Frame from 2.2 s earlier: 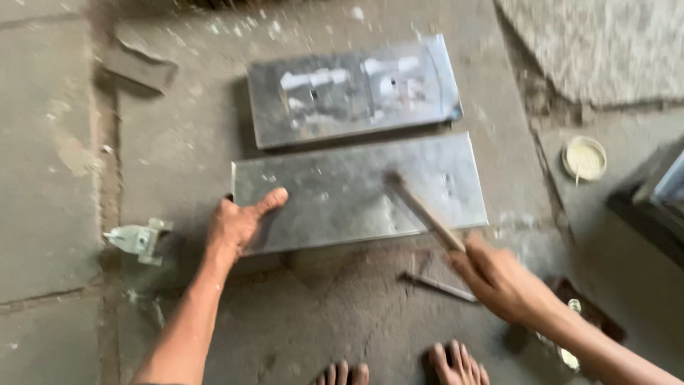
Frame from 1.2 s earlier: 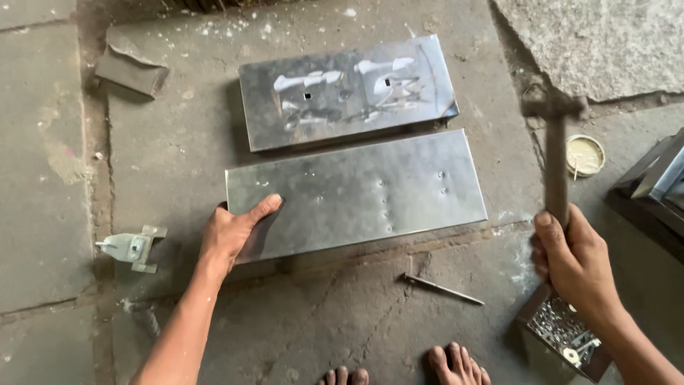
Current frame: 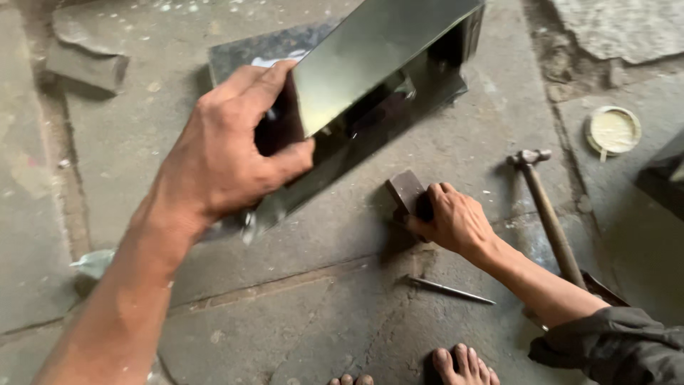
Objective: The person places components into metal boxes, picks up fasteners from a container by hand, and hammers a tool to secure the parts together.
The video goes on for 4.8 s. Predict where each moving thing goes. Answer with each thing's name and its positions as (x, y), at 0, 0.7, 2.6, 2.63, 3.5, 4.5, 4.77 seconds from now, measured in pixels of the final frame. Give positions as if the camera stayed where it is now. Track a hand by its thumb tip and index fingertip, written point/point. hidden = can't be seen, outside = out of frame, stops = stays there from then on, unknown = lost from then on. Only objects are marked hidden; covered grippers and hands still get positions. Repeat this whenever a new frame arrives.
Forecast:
open rectangular metal box: (358, 107) (357, 215) (367, 218) stops
pointed metal latch bracket: (96, 264) (96, 264) (96, 264) (96, 264) hidden (294, 239) (293, 237)
left hand: (305, 146)/(289, 62) (360, 170)/(359, 162) (181, 263)/(140, 251) (168, 262)/(110, 256) (338, 219)/(291, 165) (315, 262)/(290, 201) (316, 259)/(291, 201)
right hand: (408, 223)/(433, 202) (609, 343)/(610, 338) unknown

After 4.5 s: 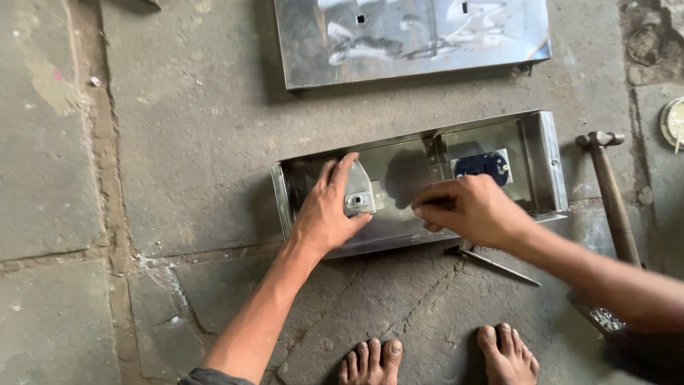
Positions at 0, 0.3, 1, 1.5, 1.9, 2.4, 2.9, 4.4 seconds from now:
pointed metal latch bracket: (358, 190) (357, 187) (355, 187) (354, 187) (327, 195) (327, 195) (336, 180) (346, 181)
left hand: (368, 220)/(351, 151) (370, 217)/(352, 151) (366, 216)/(352, 151) (370, 217)/(351, 147) (380, 200)/(381, 172) (300, 171)/(305, 172) (307, 187)/(312, 181) (331, 198)/(318, 199)
right hand: (424, 208)/(415, 199) (400, 208)/(403, 205) (384, 194)/(385, 188) (386, 185)/(390, 184) (397, 163)/(387, 196) (341, 226)/(380, 145) (346, 220)/(370, 163) (352, 220)/(371, 164)

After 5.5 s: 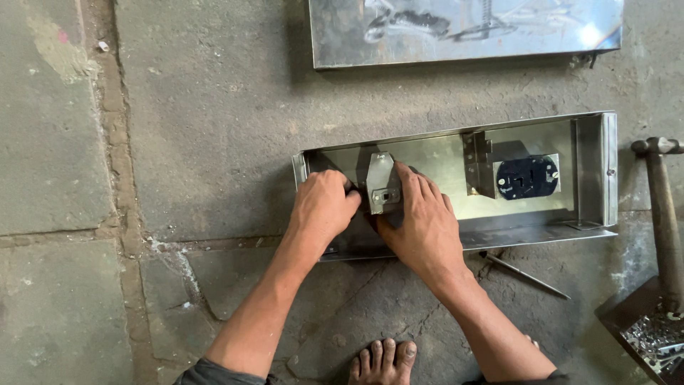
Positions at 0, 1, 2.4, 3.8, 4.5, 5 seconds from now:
open rectangular metal box: (460, 185) (460, 185) (466, 209) (483, 202) (505, 230) outside
pointed metal latch bracket: (383, 185) (382, 186) (408, 215) (408, 215) (408, 215) hidden
dark iron block: hidden hidden hidden (555, 276) (538, 289) hidden
left hand: (355, 193)/(345, 195) (318, 189)/(281, 176) (324, 246)/(349, 236) (324, 250)/(342, 248) (346, 260)/(354, 255) outside
right hand: (378, 220)/(404, 161) (374, 218)/(406, 162) (346, 284)/(362, 235) (526, 273)/(553, 258) (513, 287)/(559, 270) (621, 228)/(596, 203)

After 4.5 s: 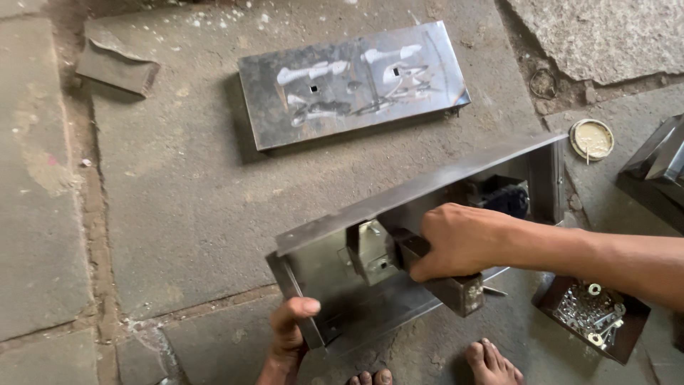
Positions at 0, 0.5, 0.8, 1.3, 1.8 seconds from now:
open rectangular metal box: (419, 241) (505, 188) (435, 153) (421, 153) (422, 157)
left hand: (307, 298)/(316, 294) (458, 359)/(501, 250) (403, 257)/(447, 245) (399, 254)/(436, 239) (382, 258)/(438, 239)
right hand: (418, 275)/(451, 257) (481, 217)/(469, 205) (417, 206)/(406, 201) (393, 218)/(386, 209) (537, 218)/(555, 220)

